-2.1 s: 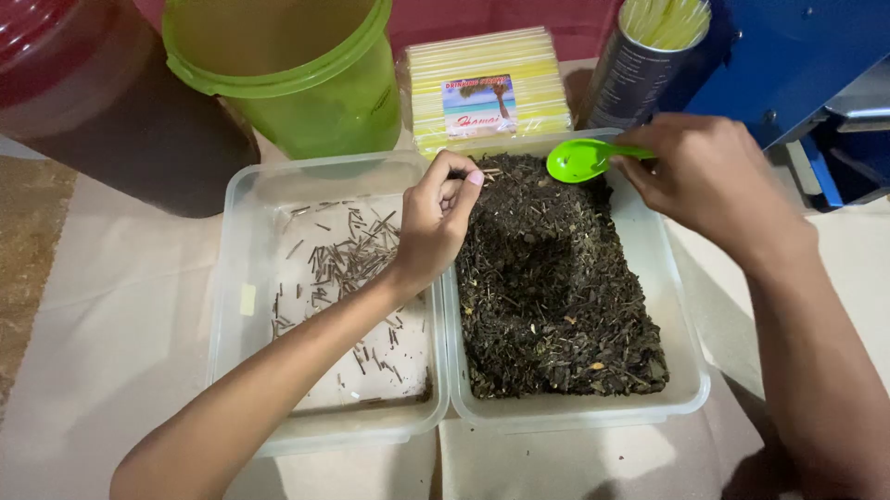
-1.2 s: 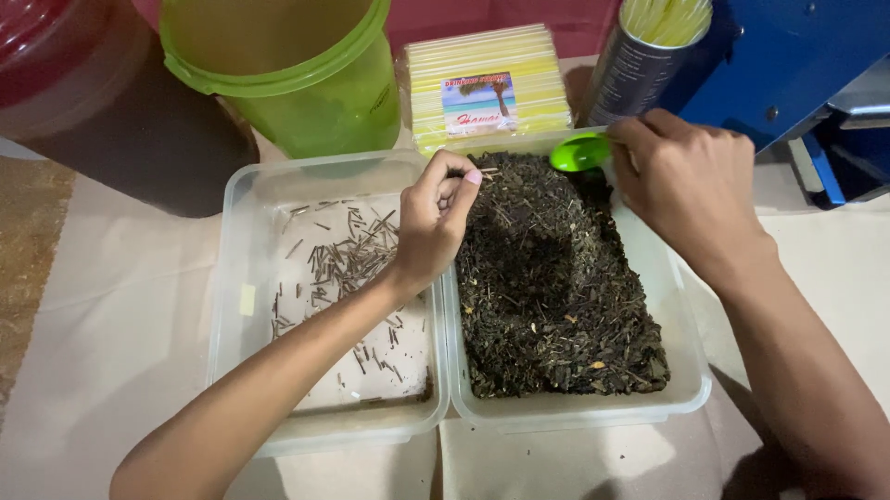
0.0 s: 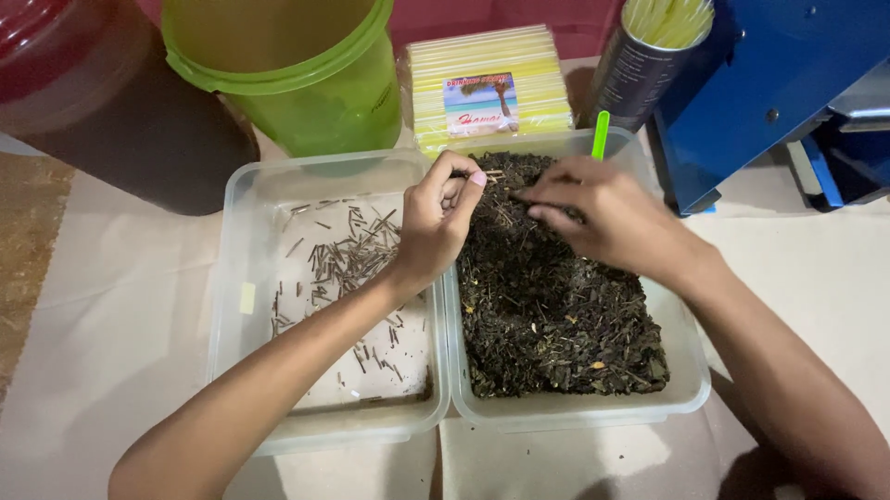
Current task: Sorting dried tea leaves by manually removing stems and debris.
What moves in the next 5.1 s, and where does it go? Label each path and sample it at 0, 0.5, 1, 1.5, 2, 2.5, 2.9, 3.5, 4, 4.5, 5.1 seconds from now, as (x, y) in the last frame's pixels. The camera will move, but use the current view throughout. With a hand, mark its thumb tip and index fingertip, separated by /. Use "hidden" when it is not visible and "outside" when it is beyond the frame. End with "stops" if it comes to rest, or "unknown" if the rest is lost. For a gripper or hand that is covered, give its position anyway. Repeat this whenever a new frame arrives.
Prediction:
small bunch of tea stems: (488, 174) (490, 175) (490, 177) (499, 181) (497, 178) (512, 198) stops
left hand: (482, 175)/(479, 189) (482, 178)/(487, 186) (480, 179)/(487, 186) (489, 184)/(494, 190) (489, 182)/(492, 188) (509, 204)/(513, 205) (504, 202)/(511, 204) (508, 212)/(515, 203) (515, 205)/(530, 191) (512, 201)/(516, 199) (514, 202)/(518, 204)
right hand: (537, 218)/(520, 197) (530, 225)/(525, 221) (529, 243)/(521, 230) (539, 187)/(537, 177) (538, 196)/(533, 190) (538, 193)/(527, 190) (531, 211)/(517, 204) (531, 211)/(521, 210) (532, 213)/(514, 209) (533, 214)/(519, 194) (526, 210)/(513, 205)

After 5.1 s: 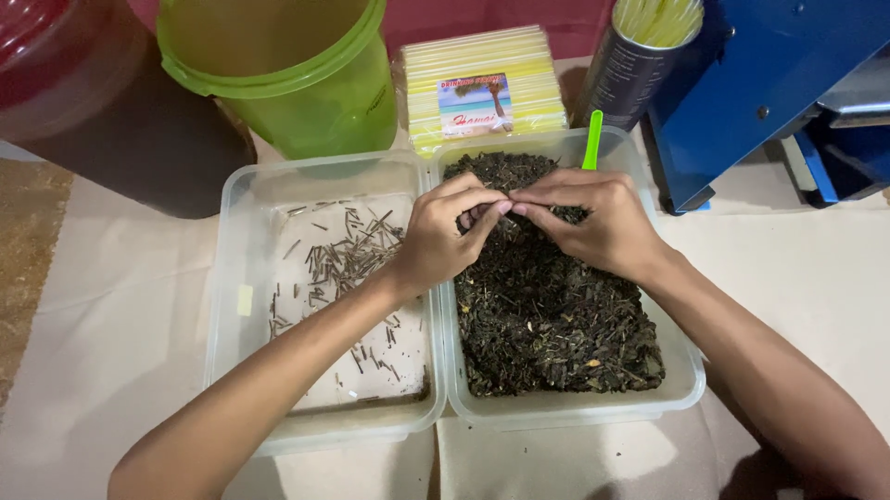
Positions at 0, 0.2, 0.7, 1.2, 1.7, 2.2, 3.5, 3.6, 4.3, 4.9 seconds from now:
small bunch of tea stems: (509, 201) (511, 202) (510, 206) (488, 175) (485, 173) (483, 171) (497, 179) (500, 181) (513, 200) (513, 204)
left hand: (507, 200)/(511, 202) (504, 205)/(510, 205) (509, 209)/(508, 212) (481, 180)/(489, 182) (481, 180)/(485, 182) (476, 179)/(485, 190) (488, 187)/(494, 195) (493, 187)/(495, 191) (506, 205)/(512, 203) (506, 210)/(511, 205)
right hand: (518, 208)/(505, 203) (518, 207)/(507, 203) (520, 210)/(503, 203) (565, 158)/(551, 133) (542, 212)/(537, 202) (552, 172)/(547, 164) (530, 195)/(537, 171) (532, 197)/(536, 191) (527, 196)/(517, 198) (528, 203)/(524, 202)

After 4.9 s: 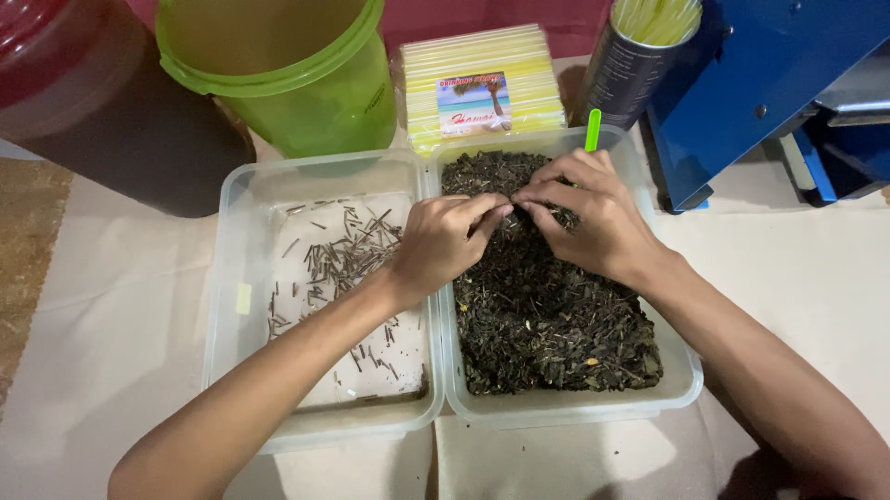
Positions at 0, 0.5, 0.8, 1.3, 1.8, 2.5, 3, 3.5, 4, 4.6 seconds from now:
small bunch of tea stems: (510, 203) (510, 205) (509, 200) (507, 206) (481, 169) (464, 153) (471, 155) (503, 187) (511, 203) (465, 204)
left hand: (503, 209)/(509, 204) (504, 215)/(509, 214) (501, 209)/(508, 202) (501, 213)/(507, 218) (478, 185)/(487, 188) (462, 164)/(474, 165) (466, 166)/(477, 169) (497, 198)/(501, 196) (503, 212)/(508, 209) (457, 215)/(457, 208)
right hand: (525, 201)/(521, 201) (529, 207)/(518, 204) (523, 199)/(512, 194) (529, 198)/(517, 207) (521, 213)/(523, 199) (527, 209)/(512, 206) (518, 215)/(507, 205) (526, 197)/(512, 172) (528, 210)/(513, 204) (482, 215)/(468, 205)

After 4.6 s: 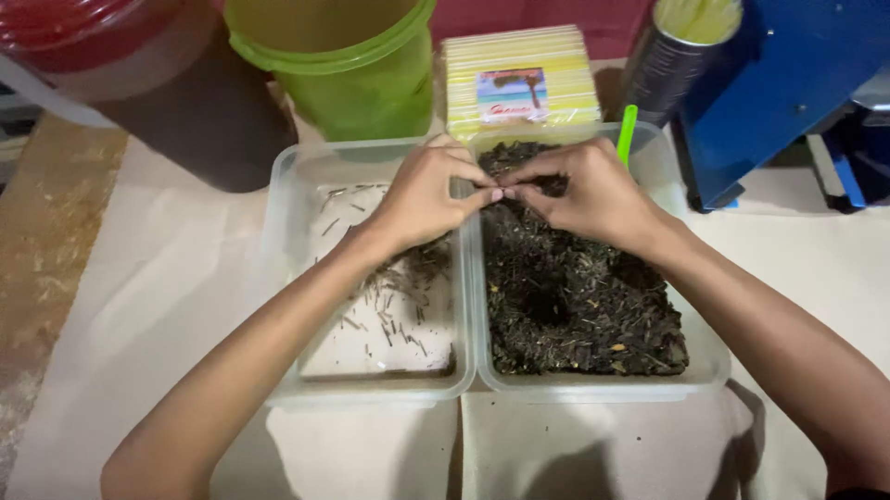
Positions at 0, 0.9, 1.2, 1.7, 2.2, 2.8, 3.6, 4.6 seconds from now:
left hand: (491, 198)/(490, 192) (452, 203)/(465, 203) (481, 208)/(477, 194) (515, 165)/(520, 152) (492, 137)/(496, 138) (521, 159)/(523, 140) (525, 172)/(527, 157) (519, 165)/(522, 148)
right hand: (516, 198)/(503, 188) (517, 171)/(506, 164) (510, 212)/(504, 179) (529, 181)/(517, 171) (534, 180)/(534, 161) (545, 158)/(537, 146) (534, 166)/(528, 153) (534, 176)/(528, 158)

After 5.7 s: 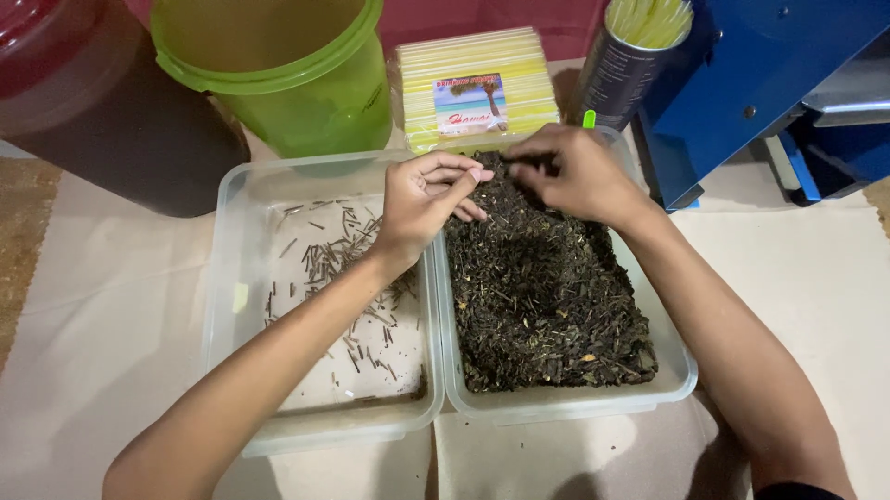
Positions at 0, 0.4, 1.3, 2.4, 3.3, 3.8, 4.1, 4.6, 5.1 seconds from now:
right hand: (513, 171)/(503, 155) (516, 175)/(509, 169) (504, 167)/(500, 155) (497, 179)/(487, 182) (500, 180)/(503, 179) (501, 177)/(499, 176) (503, 182)/(504, 175) (503, 182)/(504, 174) (507, 165)/(504, 156)

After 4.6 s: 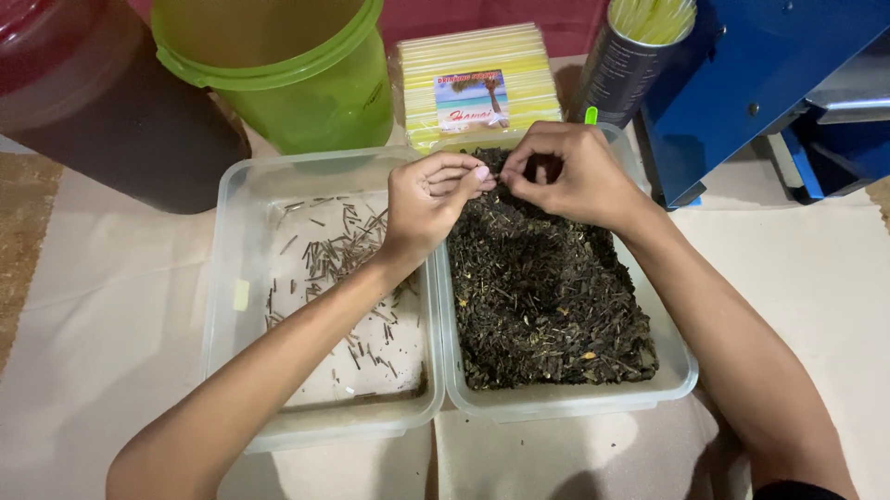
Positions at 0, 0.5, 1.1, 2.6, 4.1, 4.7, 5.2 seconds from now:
left hand: (483, 171)/(481, 160) (489, 179)/(493, 166) (496, 184)/(496, 171) (493, 195)/(497, 154) (494, 182)/(495, 172) (494, 186)/(495, 175) (494, 189)/(498, 180)
right hand: (506, 180)/(507, 172) (510, 162)/(507, 153) (501, 189)/(499, 179) (504, 183)/(494, 178) (504, 175)/(496, 167) stops

